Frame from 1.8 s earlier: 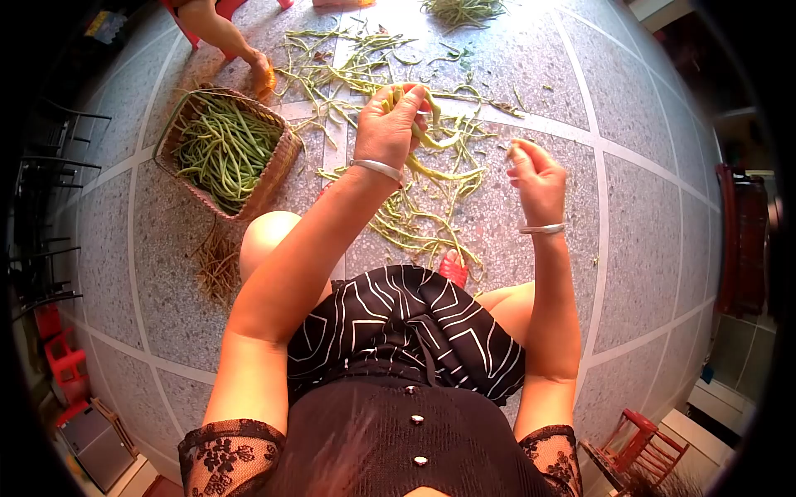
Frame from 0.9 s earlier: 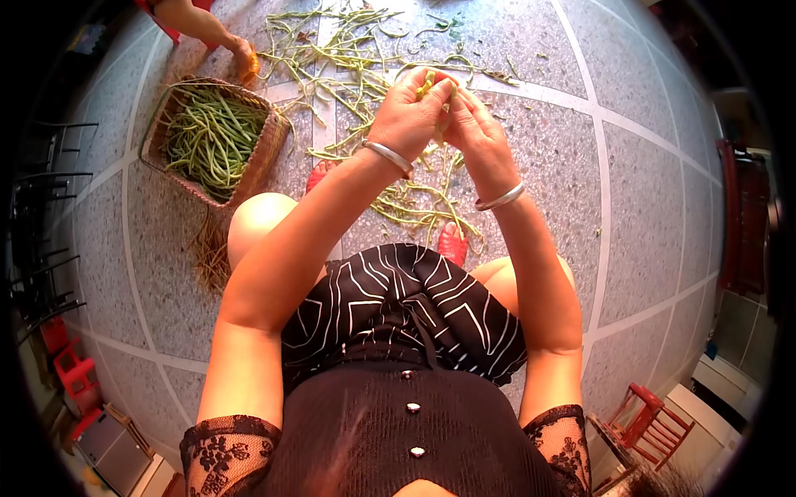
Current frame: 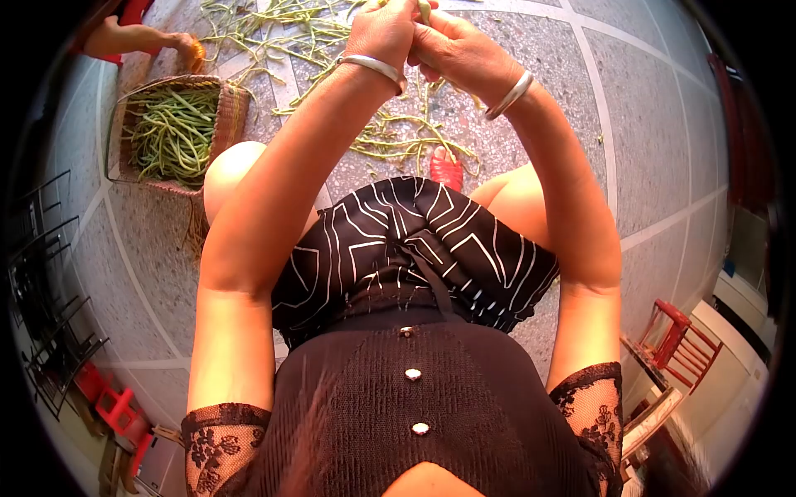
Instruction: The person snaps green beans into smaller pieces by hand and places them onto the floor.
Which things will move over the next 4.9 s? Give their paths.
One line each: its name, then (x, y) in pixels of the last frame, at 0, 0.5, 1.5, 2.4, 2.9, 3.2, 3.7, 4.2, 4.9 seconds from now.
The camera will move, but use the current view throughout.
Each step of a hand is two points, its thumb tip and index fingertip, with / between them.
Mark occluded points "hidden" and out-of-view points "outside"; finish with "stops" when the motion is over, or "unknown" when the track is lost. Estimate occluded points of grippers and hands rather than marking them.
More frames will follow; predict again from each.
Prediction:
bunch of long green beans: (424, 15) (574, 163) hidden hidden hidden hidden hidden hidden hidden
long green bean: hidden hidden (447, 103) (387, 58) (38, 259) (76, 210) hidden hidden hidden
left hand: outside/(431, 14) (395, 22)/(408, 18) (354, 56)/(363, 55) (304, 54)/(301, 42) (336, 62)/(334, 53) (325, 58)/(333, 58) (313, 40)/(326, 43) (336, 47)/(348, 49) (323, 51)/(332, 52)
right hand: (405, 27)/(387, 26) (577, 170)/(579, 172) (531, 171)/(531, 165) (444, 100)/(445, 105) (381, 44)/(382, 61) outside/(396, 4) (359, 12)/outside (362, 39)/(353, 32) (405, 1)/outside

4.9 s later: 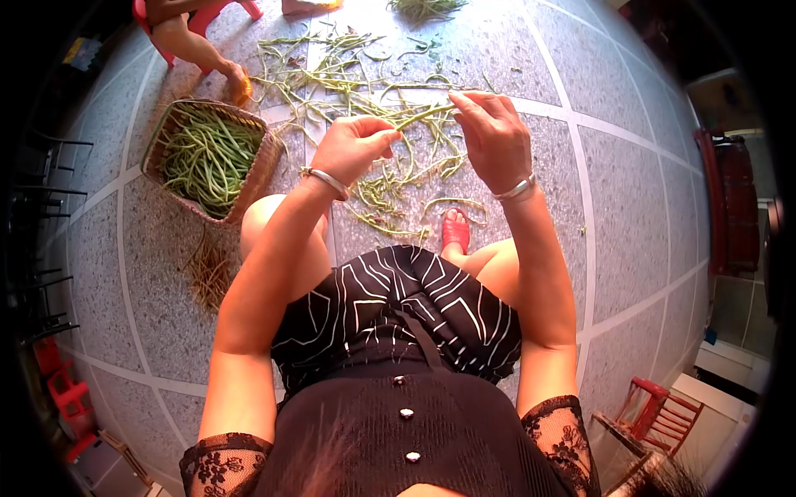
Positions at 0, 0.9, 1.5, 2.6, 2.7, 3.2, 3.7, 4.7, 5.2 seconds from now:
long green bean: (413, 119) (339, 112) (363, 129) (464, 135) (487, 129) (507, 138) (498, 170) (464, 195) (545, 173)
left hand: (394, 135)/(398, 136) (423, 135)/(421, 129) (385, 89)/(395, 85) (431, 154)/(437, 155) (425, 146)/(429, 149) (403, 141)/(412, 144) (398, 144)/(396, 150) (405, 135)/(407, 139) (391, 145)/(376, 137)
right hand: (461, 115)/(457, 101) (438, 131)/(439, 130) (432, 112)/(425, 122) (496, 87)/(484, 86) (524, 87)/(515, 86) (566, 98)/(561, 99) (546, 100)/(545, 99) (430, 124)/(427, 122) (571, 113)/(568, 110)

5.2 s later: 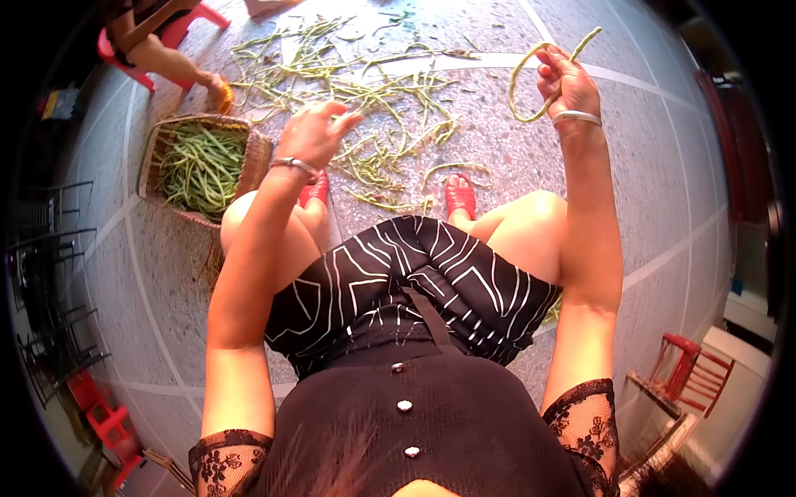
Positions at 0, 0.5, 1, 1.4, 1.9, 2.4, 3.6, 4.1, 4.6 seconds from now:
long green bean: (519, 112) (616, 264) (576, 285) hidden hidden hidden hidden hidden hidden
blemished pale green bean: hidden hidden hidden hidden (416, 102) (412, 102) (335, 110) (324, 114) (332, 117)
left hand: (356, 118)/(342, 113) (340, 119)/(337, 114) (359, 136)/(354, 134) (317, 119)/(315, 120) (330, 173)/(327, 185) (336, 153)/(336, 160) (333, 130)/(341, 132) (329, 129)/(335, 128) (337, 145)/(342, 144)
right hand: (549, 49)/(546, 47) (626, 229)/(623, 234) (570, 272)/(570, 272) (557, 240)/(561, 236) (444, 104)/(446, 104) (413, 120)/(418, 123) (346, 132)/(347, 134) (339, 146)/(337, 147) (345, 120)/(342, 125)

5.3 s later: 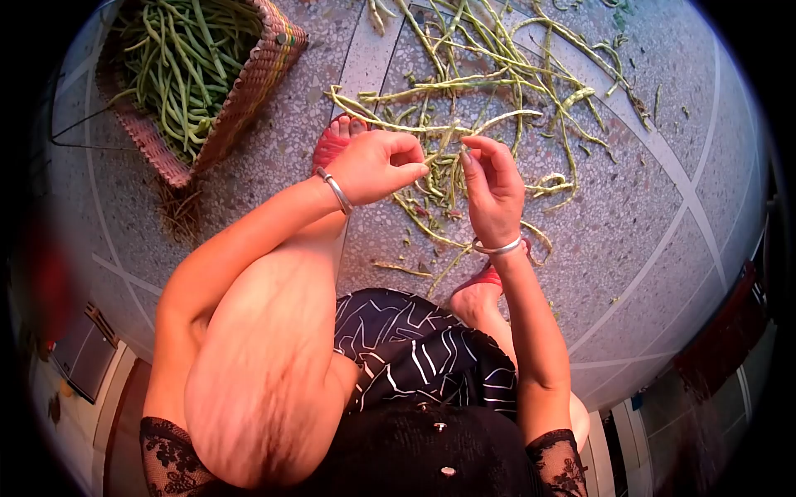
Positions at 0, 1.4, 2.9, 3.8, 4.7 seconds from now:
blemished pale green bean: (444, 144) (480, 142) hidden hidden hidden
bumpy pale green bean: (537, 190) (537, 190) (537, 190) (507, 186) (432, 176)
left hand: (425, 170)/(416, 171) (414, 139)/(421, 122) (390, 165)/(394, 143) (402, 164)/(403, 156) (427, 138)/(435, 141)
right hand: (465, 161)/(467, 145) (511, 141)/(491, 134) (536, 197)/(536, 196) (529, 194)/(530, 193) (444, 214)/(440, 209)

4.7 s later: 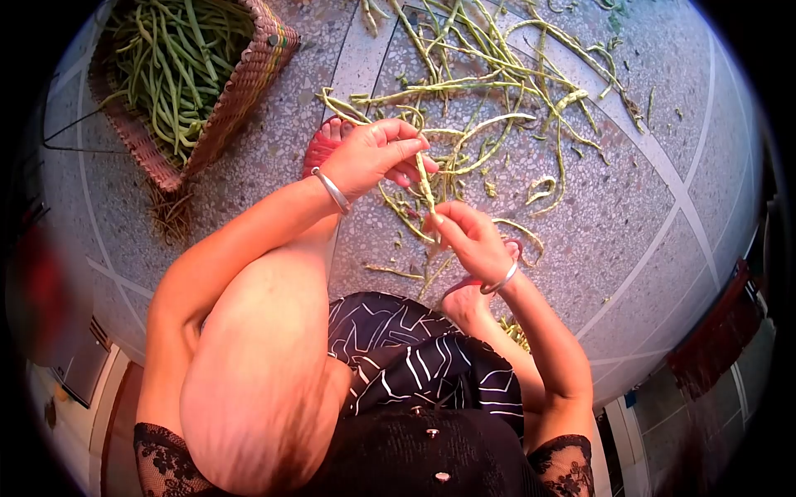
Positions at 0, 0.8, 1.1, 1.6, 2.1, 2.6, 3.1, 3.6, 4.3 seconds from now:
bumpy pale green bean: (424, 181) (425, 169) (387, 155) (416, 147) (398, 176) (413, 178) (405, 184) (413, 186) (408, 176)
curved pale green bean: (485, 124) (485, 124) (485, 124) (485, 124) (485, 124) (485, 124) (476, 143) (434, 224) (442, 177)
left hand: (419, 142)/(427, 145) (420, 174)/(414, 177) (381, 114)/(390, 123) (404, 179)/(410, 199) (402, 139)/(408, 141) (398, 186)/(402, 187) (391, 189)/(401, 184) (407, 173)/(418, 159) (391, 169)/(404, 157)
right hand: (436, 218)/(432, 213) (437, 163)/(432, 171) (477, 186)/(474, 191) (422, 172)/(409, 172) (401, 200)/(401, 189) (436, 161)/(436, 158) (453, 161)/(457, 154) (441, 181)/(430, 179) (451, 182)/(440, 181)

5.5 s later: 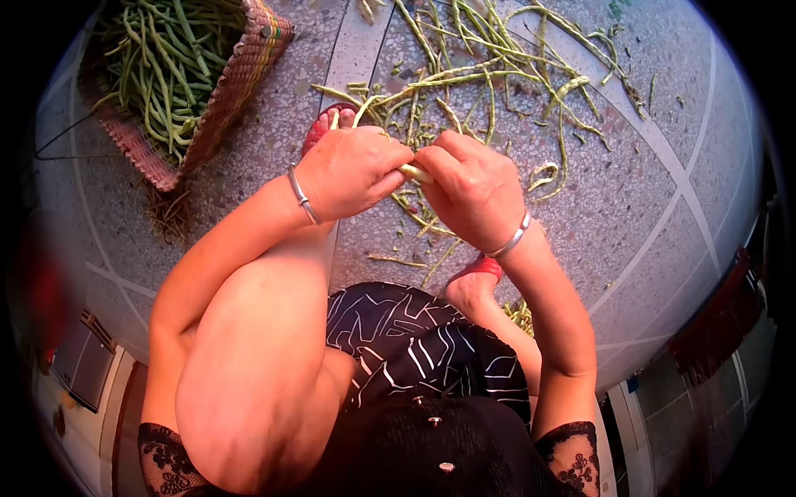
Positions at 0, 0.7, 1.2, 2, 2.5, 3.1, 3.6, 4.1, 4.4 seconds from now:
bumpy pale green bean: (415, 174) (297, 49) (283, 53) (363, 91) (282, 46) (242, 55) (394, 185) (376, 176) (310, 107)
curved pale green bean: (420, 169) (339, 104) (313, 105) (384, 92) (315, 95) (287, 103) (385, 171) (370, 159) (328, 124)
long yellow-green bean: (448, 82) (448, 82) (426, 75) (361, 149) (351, 82) (360, 91) (390, 153) (377, 154) (346, 112)
left hand: (400, 176)/(400, 167) (332, 46)/(362, 53) (335, 65)/(351, 58) (394, 101)/(408, 98) (327, 42)/(350, 42) (280, 46)/(297, 41) (383, 165)/(403, 148) (385, 162)/(386, 154) (359, 104)/(361, 107)
right hand: (429, 173)/(432, 169) (475, 165)/(477, 163) (461, 95)/(457, 84) (425, 130)/(435, 117) (417, 153)/(400, 147) (449, 171)/(436, 166) (408, 171)/(411, 168) (402, 167)/(401, 167) (422, 168)/(417, 167)

